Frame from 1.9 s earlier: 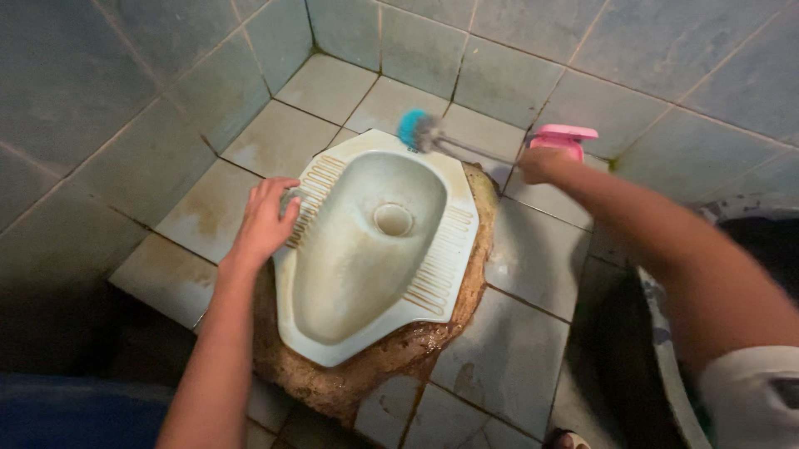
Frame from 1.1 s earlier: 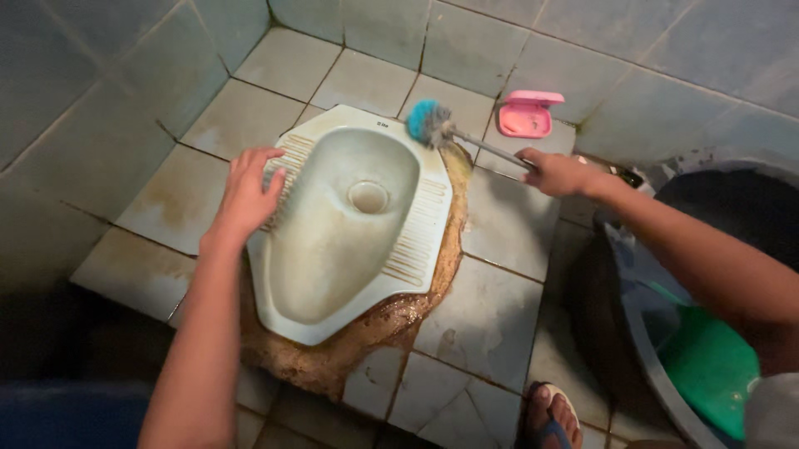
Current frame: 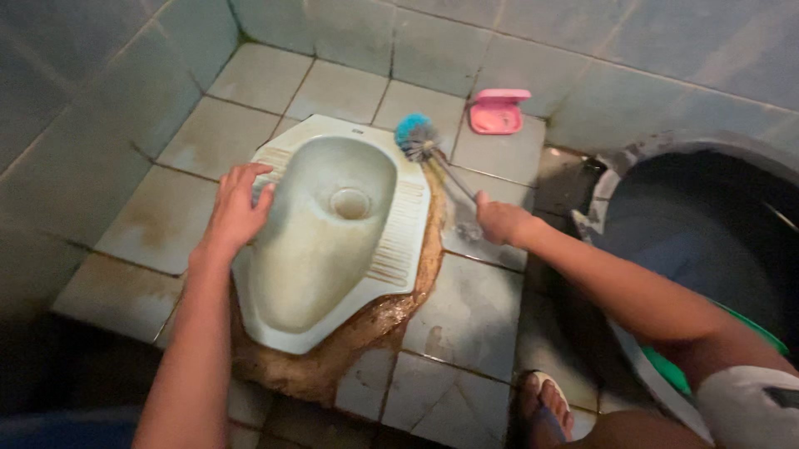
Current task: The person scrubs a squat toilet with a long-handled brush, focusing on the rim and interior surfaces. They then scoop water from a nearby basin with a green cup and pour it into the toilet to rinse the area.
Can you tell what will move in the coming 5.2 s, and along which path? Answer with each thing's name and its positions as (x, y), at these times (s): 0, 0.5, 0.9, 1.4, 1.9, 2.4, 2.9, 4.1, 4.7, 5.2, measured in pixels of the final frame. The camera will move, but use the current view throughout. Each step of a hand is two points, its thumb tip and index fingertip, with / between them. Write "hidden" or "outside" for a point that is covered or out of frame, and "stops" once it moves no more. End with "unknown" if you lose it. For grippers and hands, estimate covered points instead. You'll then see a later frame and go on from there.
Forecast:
toilet brush with blue and grey bristles: (448, 171) (472, 212) (434, 155) (472, 227) (435, 162) (471, 209) (430, 158) (448, 180) (441, 166) (461, 206)
right hand: (491, 224)/(487, 207) (538, 273)/(528, 254) (469, 208)/(467, 190) (538, 295)/(525, 271) (470, 214)/(468, 196) (528, 275)/(522, 254) (463, 212)/(462, 194) (488, 231)/(486, 217) (475, 217)/(472, 201) (509, 259)/(507, 254)

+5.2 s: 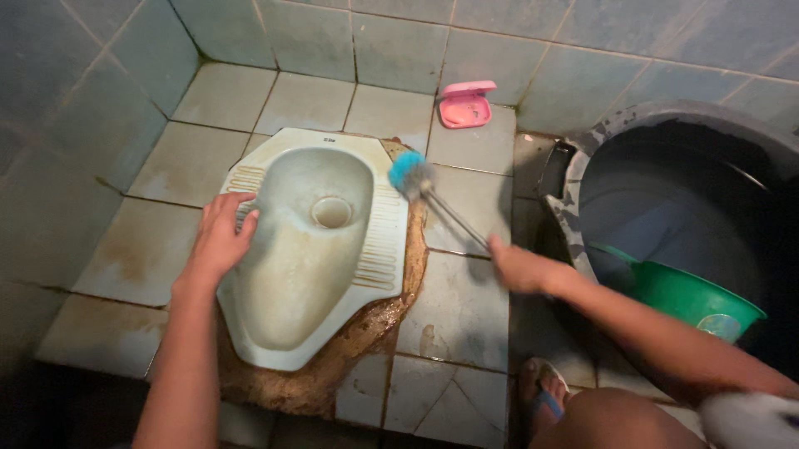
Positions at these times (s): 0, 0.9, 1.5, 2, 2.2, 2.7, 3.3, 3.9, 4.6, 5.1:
toilet brush with blue and grey bristles: (443, 207) (441, 173) (422, 168) (451, 250) (450, 269) (437, 207) (478, 240) (465, 295) (488, 350) (376, 384)
left hand: (255, 216)/(251, 194) (251, 218)/(247, 196) (249, 217)/(245, 195) (279, 207)/(277, 188) (301, 176)/(300, 156) (373, 195)/(372, 176) (389, 245)/(382, 224) (377, 290)/(369, 268) (300, 341)/(289, 317) (276, 366)/(270, 345)
right hand: (495, 255)/(493, 250) (489, 221)/(487, 205) (465, 218)/(460, 198) (511, 321)/(506, 298) (516, 362)/(505, 319) (470, 260)/(469, 241) (503, 294)/(499, 273) (524, 343)/(520, 331) (586, 386)/(562, 360) (466, 343)/(442, 336)

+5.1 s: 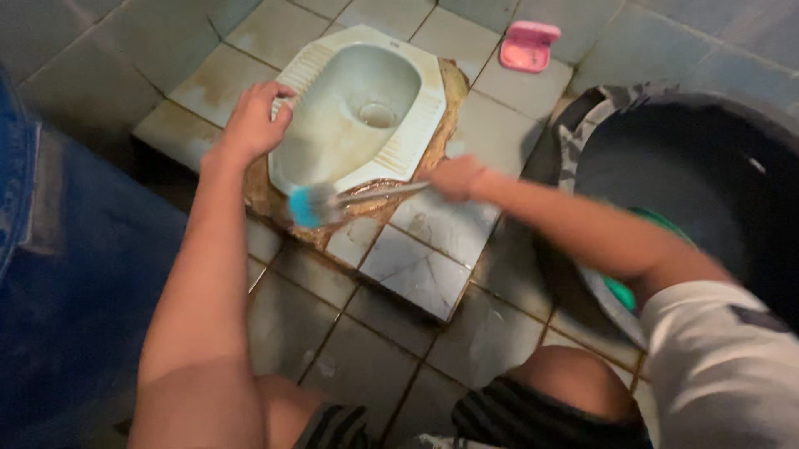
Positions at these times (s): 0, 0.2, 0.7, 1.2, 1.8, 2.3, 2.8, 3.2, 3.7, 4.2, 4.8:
toilet brush with blue and grey bristles: (362, 196) (436, 170) (386, 178) (451, 157) (324, 197) (448, 161) (354, 189) (450, 158) (348, 192) (437, 156) (407, 169)
left hand: (289, 107)/(289, 93) (281, 107)/(282, 93) (293, 103)/(292, 89) (293, 103)/(293, 91) (291, 93)/(290, 81) (293, 98)/(291, 84) (293, 91)/(292, 78) (296, 95)/(294, 81) (306, 90)/(304, 76) (292, 99)/(291, 87) (300, 99)/(298, 86)
right hand: (446, 188)/(428, 181) (521, 145)/(525, 144) (466, 168)/(468, 167) (533, 141)/(538, 138) (399, 180)/(404, 178) (535, 143)/(535, 138) (429, 170)/(433, 168) (536, 145)/(538, 141) (424, 175)/(428, 172) (520, 139)/(524, 137) (486, 157)/(490, 157)

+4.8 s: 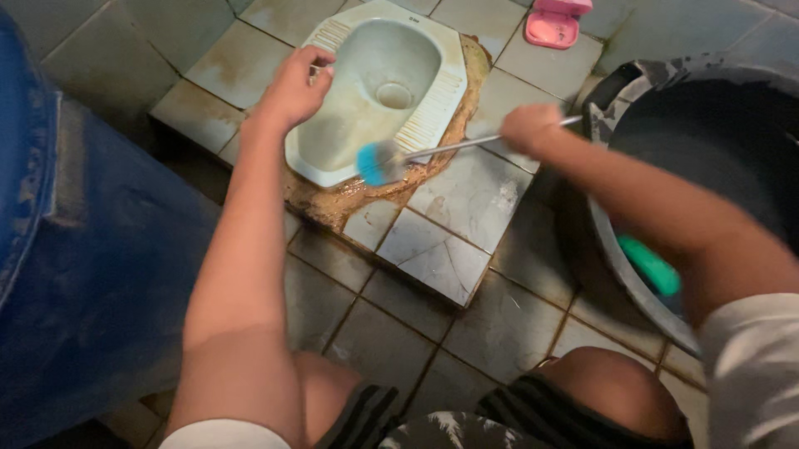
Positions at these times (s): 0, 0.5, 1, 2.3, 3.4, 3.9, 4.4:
toilet brush with blue and grey bristles: (433, 151) (420, 155) (450, 148) (469, 140) (443, 150) (433, 158) (418, 160)
right hand: (517, 138)/(521, 139) (498, 145)/(507, 144) (537, 139)/(541, 139) (557, 121)/(560, 122) (530, 144)/(534, 143) (514, 148)/(518, 147) (500, 150)/(503, 150)

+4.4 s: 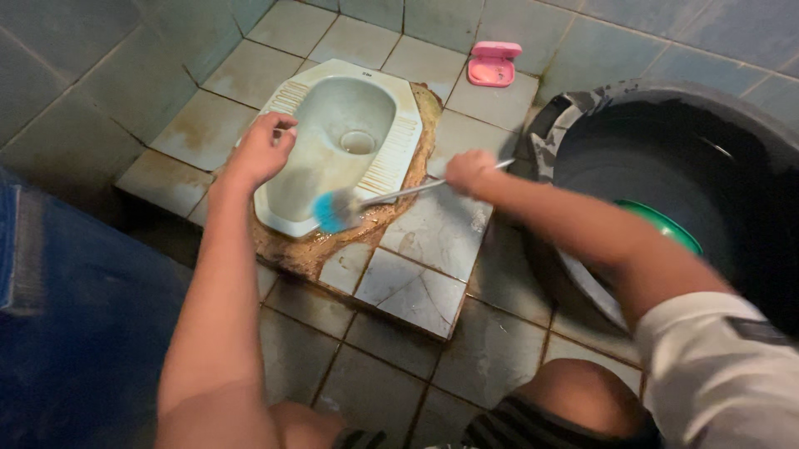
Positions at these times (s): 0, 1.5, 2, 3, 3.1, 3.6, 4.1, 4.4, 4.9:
toilet brush with blue and grey bristles: (385, 198) (413, 189) (333, 229) (248, 242) (230, 240) (236, 230) (246, 175) (247, 191) (246, 237)
left hand: (292, 134)/(290, 123) (280, 138)/(277, 128) (297, 140)/(293, 129) (259, 252)/(266, 249) (250, 253)/(257, 258) (243, 280)/(248, 277) (247, 212)/(258, 217) (250, 230)/(263, 234) (239, 281)/(255, 287)
right hand: (458, 181)/(461, 181) (487, 164)/(490, 165) (405, 238)/(411, 232) (374, 272)/(370, 266) (403, 249)/(398, 244) (406, 208)/(401, 204) (392, 187)/(388, 173) (364, 152)/(361, 143) (365, 146)/(361, 139)

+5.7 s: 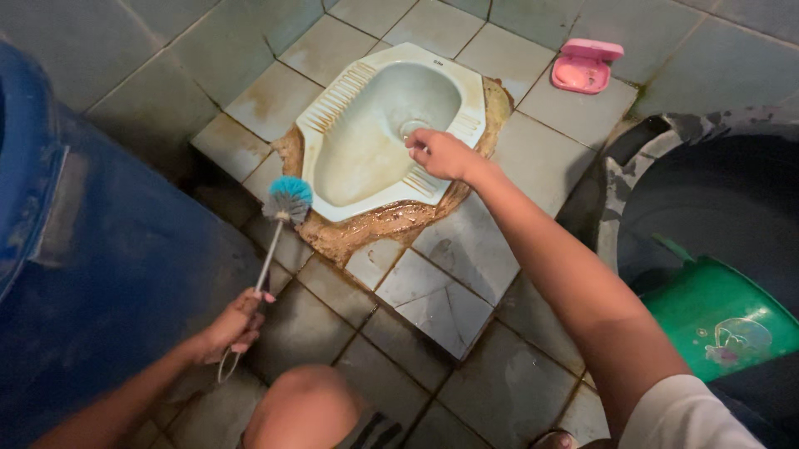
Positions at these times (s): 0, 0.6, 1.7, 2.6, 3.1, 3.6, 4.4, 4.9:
toilet brush with blue and grey bristles: (272, 246) (288, 178) (283, 182) (290, 159) (276, 223) (290, 159) (294, 167) (276, 233)
left hand: (259, 288)/(273, 299) (285, 216)/(295, 226) (281, 220)/(290, 228) (295, 200)/(301, 206) (271, 274)/(281, 276) (294, 202)/(304, 210) (294, 205)/(304, 214) (274, 287)/(286, 296)
right hand: (413, 153)/(411, 145) (419, 154)/(418, 147) (421, 148)/(417, 140) (418, 151)/(414, 145) (418, 149)/(415, 142) (423, 146)/(418, 139) (422, 138)/(416, 131) (423, 138)/(418, 131)

